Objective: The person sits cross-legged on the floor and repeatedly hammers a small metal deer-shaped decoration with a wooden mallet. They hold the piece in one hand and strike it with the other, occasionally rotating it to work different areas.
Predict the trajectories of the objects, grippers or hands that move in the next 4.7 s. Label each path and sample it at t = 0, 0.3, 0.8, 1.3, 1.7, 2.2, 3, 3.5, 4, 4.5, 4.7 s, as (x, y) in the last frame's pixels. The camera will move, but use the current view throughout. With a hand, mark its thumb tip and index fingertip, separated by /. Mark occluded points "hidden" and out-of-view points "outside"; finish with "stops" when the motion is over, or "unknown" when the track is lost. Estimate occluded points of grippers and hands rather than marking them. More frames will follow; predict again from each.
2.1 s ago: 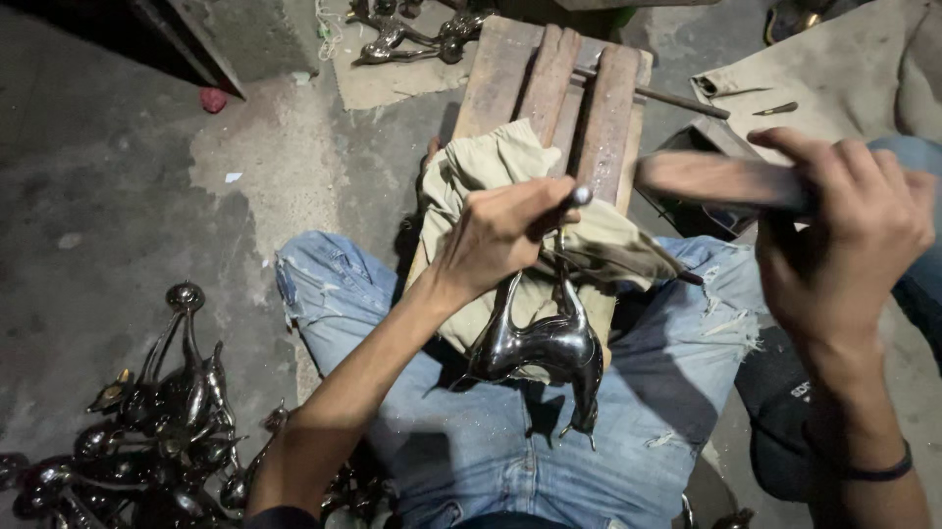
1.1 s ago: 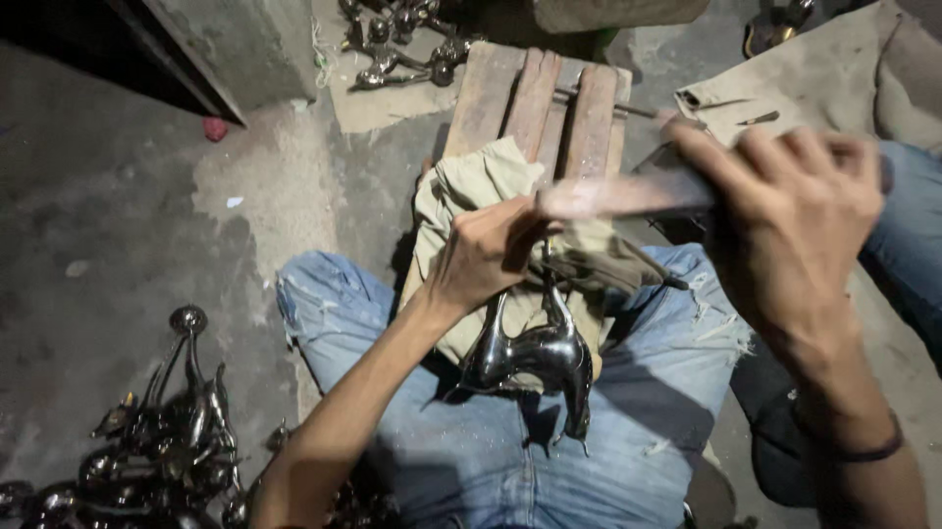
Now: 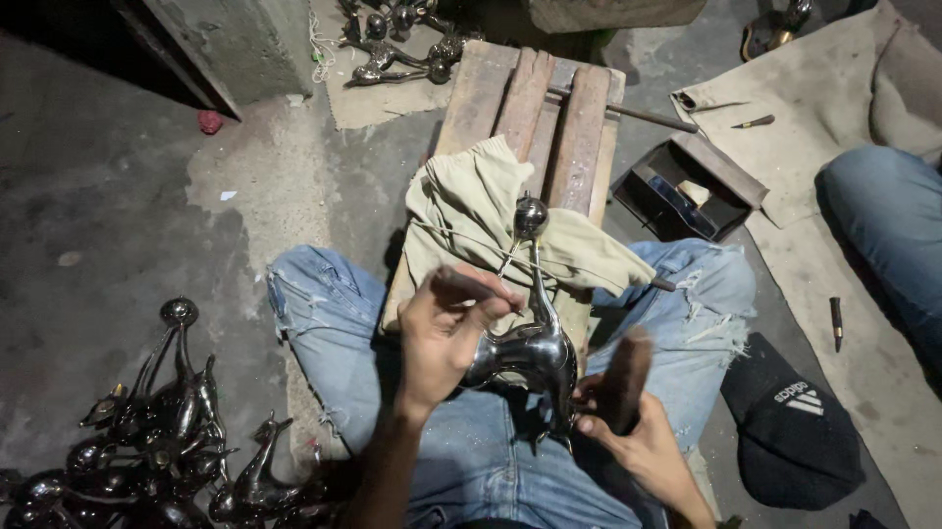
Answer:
dark metal deer figurine: (527, 353) (530, 358) (476, 371) (467, 365) (430, 353) (444, 338) stops
wooden stick mallet: (626, 385) (703, 409) (603, 464) (603, 396) (448, 436) (791, 294) (767, 191) (798, 143) (815, 200) (737, 226) (723, 245)
dark metal chisel: (474, 288) (472, 287) (418, 262) (460, 191) (306, 228) (443, 168) (598, 189) (615, 188) (624, 196) (634, 209) (639, 217)
left hand: (498, 292)/(491, 283) (500, 297)/(493, 283) (448, 268)/(437, 256) (477, 214)/(464, 187) (312, 243)/(300, 214) (466, 202)/(464, 171) (575, 212)/(601, 181) (567, 211)/(623, 168) (560, 216)/(626, 171) (606, 233)/(645, 188) (598, 236)/(650, 194)
right hand: (581, 420)/(585, 395) (592, 441)/(628, 417) (508, 470)/(547, 455) (554, 414)/(565, 395) (508, 416)/(479, 389) (716, 286)/(751, 267) (745, 239)/(767, 219) (735, 191)/(796, 133) (762, 247)/(782, 191) (706, 261)/(750, 209) (708, 269)/(749, 228)

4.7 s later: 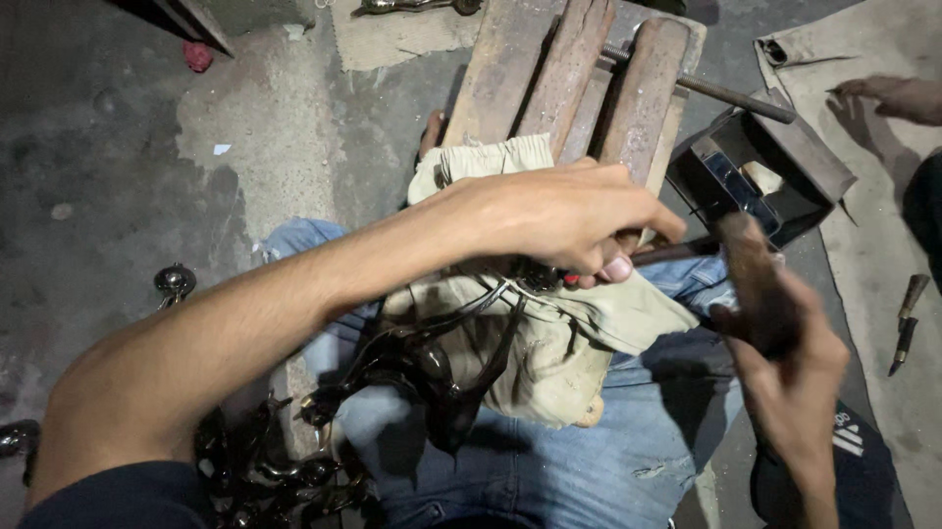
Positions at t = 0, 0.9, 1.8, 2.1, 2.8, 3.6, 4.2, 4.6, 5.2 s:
wooden stick mallet: (758, 287) (881, 251) (908, 200) (884, 181) (869, 260) (858, 141) (883, 56) (821, 94) (858, 122)
dark metal chisel: (662, 254) (650, 232) (617, 192) (633, 195) (664, 217) (614, 187) (587, 156) (600, 169) (642, 194)
left hand: (610, 273)/(679, 226) (575, 235)/(645, 210) (577, 213)/(613, 164) (598, 201)/(624, 168) (624, 240)/(683, 190) (567, 211)/(602, 170) (576, 188)/(588, 160) (574, 197)/(595, 143) (601, 215)/(647, 172)
right hand: (736, 314)/(794, 269) (839, 293)/(865, 239) (823, 264)/(863, 177) (806, 247)/(825, 146) (792, 284)/(856, 214) (802, 216)/(825, 126) (798, 186)/(816, 95) (762, 190)/(751, 94) (788, 203)/(831, 106)

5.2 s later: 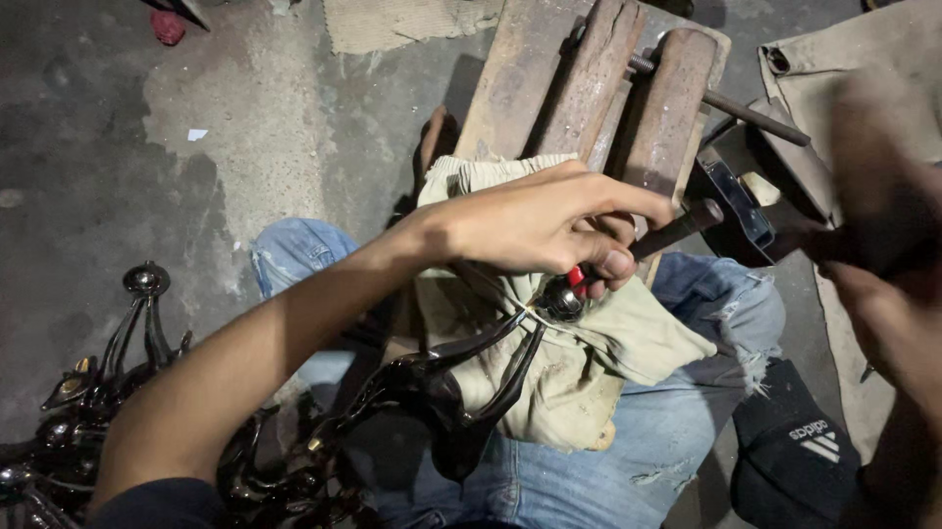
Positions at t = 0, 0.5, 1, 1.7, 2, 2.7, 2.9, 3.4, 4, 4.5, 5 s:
wooden stick mallet: (888, 184) (795, 215) (879, 148) (744, 168) (762, 137) (702, 145) (747, 107) (825, 162) (874, 130) (723, 154) (706, 80)
dark metal chisel: (659, 240) (655, 239) (632, 220) (591, 215) (568, 198) (593, 212) (601, 215) (639, 219) (620, 211) (577, 201) (568, 199)
left hand: (617, 261)/(664, 215) (610, 254)/(664, 212) (571, 226)/(631, 211) (568, 247)/(587, 224) (578, 226)/(575, 203) (588, 233)/(595, 203) (602, 238)/(611, 195) (598, 239)/(643, 235) (591, 229)/(634, 191) (573, 227)/(579, 188) (566, 222)/(568, 191)
right hand: (808, 257)/(861, 165) (775, 254)/(806, 202) (797, 232)/(809, 165) (767, 230)/(765, 130) (771, 219)/(758, 116) (755, 183)/(717, 105) (734, 181)/(743, 89) (759, 221)/(832, 138) (774, 215)/(805, 134) (744, 214)/(727, 117) (739, 153)/(690, 86)

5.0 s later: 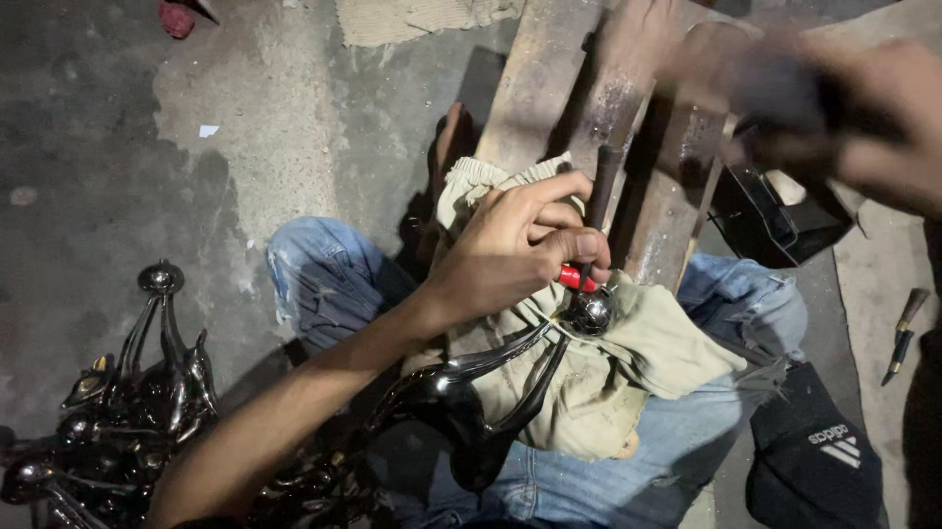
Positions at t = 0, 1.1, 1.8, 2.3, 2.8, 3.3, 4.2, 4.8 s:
dark metal deer figurine: (456, 401) (456, 401) (441, 397) (442, 462) (529, 484) (552, 472) (506, 498) (506, 498)
wooden stick mallet: (743, 81) (889, 338) (912, 389) (917, 394) (888, 374) (864, 379) (889, 504) (841, 378)
dark metal chisel: (598, 209) (296, 297) (293, 433) outside outside outside (577, 298) (706, 303)
left hand: (596, 234)/(597, 200) (299, 305)/(307, 286) (323, 437)/(328, 419) outside outside outside (553, 353)/(570, 275) (661, 337)/(724, 276)
right hand: (776, 159)/(725, 87) (787, 335)/(826, 328) (817, 369)/(862, 376) (807, 380)/(870, 380) (788, 368)/(853, 367) (777, 371)/(850, 365) (774, 466)/(783, 467) (743, 393)/(770, 382)

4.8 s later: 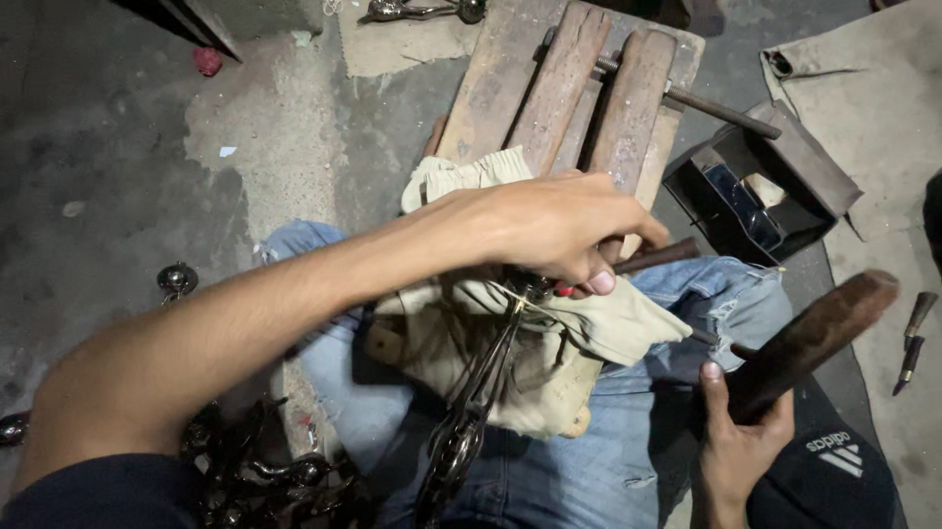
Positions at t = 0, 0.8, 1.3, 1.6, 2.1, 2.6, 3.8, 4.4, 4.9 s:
wooden stick mallet: (802, 347) (843, 323) (811, 307) (879, 299) (837, 356) (860, 325) (881, 257) (844, 302) (795, 253)
dark metal chisel: (645, 260) (648, 266) (636, 255) (637, 251) (644, 281) (646, 249) (596, 231) (608, 220) (624, 231)
left hand: (604, 292)/(662, 236) (618, 282)/(679, 236) (549, 259)/(634, 229) (547, 262)/(636, 216) (580, 271)/(658, 262) (601, 275)/(657, 226) (550, 240)/(587, 215) (558, 229)/(617, 203) (569, 243)/(623, 216)
right hand: (709, 367)/(737, 357) (733, 369)/(819, 322) (778, 336)/(840, 265) (792, 354)/(816, 321) (726, 369)/(821, 329) (742, 351)/(850, 315) (823, 300)/(814, 279) (752, 339)/(840, 276) (817, 316)/(859, 267)

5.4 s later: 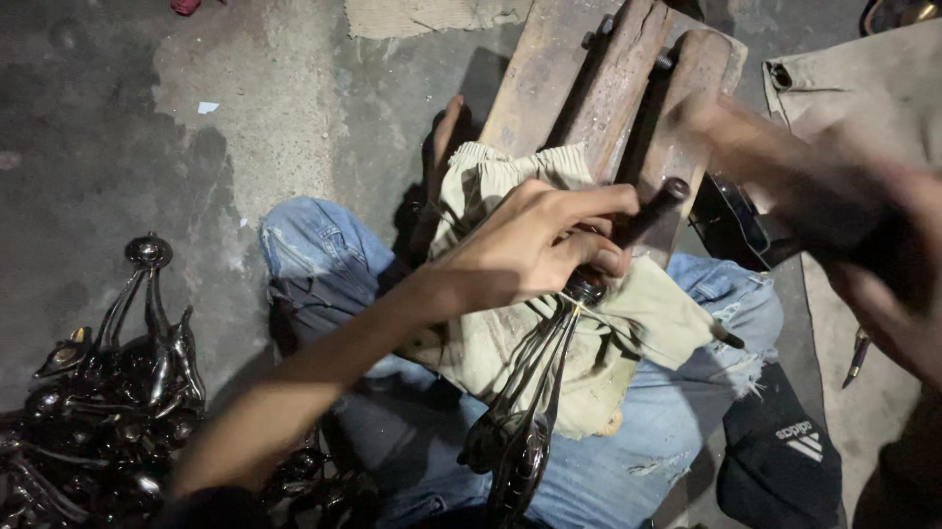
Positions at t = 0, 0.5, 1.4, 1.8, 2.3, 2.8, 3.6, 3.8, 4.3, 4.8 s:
wooden stick mallet: (802, 184) (900, 119) (893, 254) (850, 254) (865, 218) (832, 112) (730, 231) (886, 323) (856, 262) (745, 204)
dark metal chisel: (645, 220) (609, 223) (620, 177) (648, 213) (643, 219) (603, 210) (532, 212) (598, 199) (664, 211) (669, 211)
left hand: (590, 235)/(640, 210) (587, 254)/(598, 228) (608, 229)/(626, 180) (608, 230)/(649, 192) (604, 231)/(646, 202) (574, 238)/(594, 188) (569, 242)/(568, 230) (616, 237)/(616, 211) (673, 249)/(670, 195) (656, 252)/(666, 184)
right hand: (788, 233)/(806, 141) (783, 204)/(784, 126) (819, 329)/(822, 312) (803, 315)/(799, 301) (811, 235)/(804, 203) (801, 203)/(799, 96) (765, 278)/(758, 195) (817, 302)/(865, 273) (792, 285)/(808, 292) (742, 254)/(752, 175)

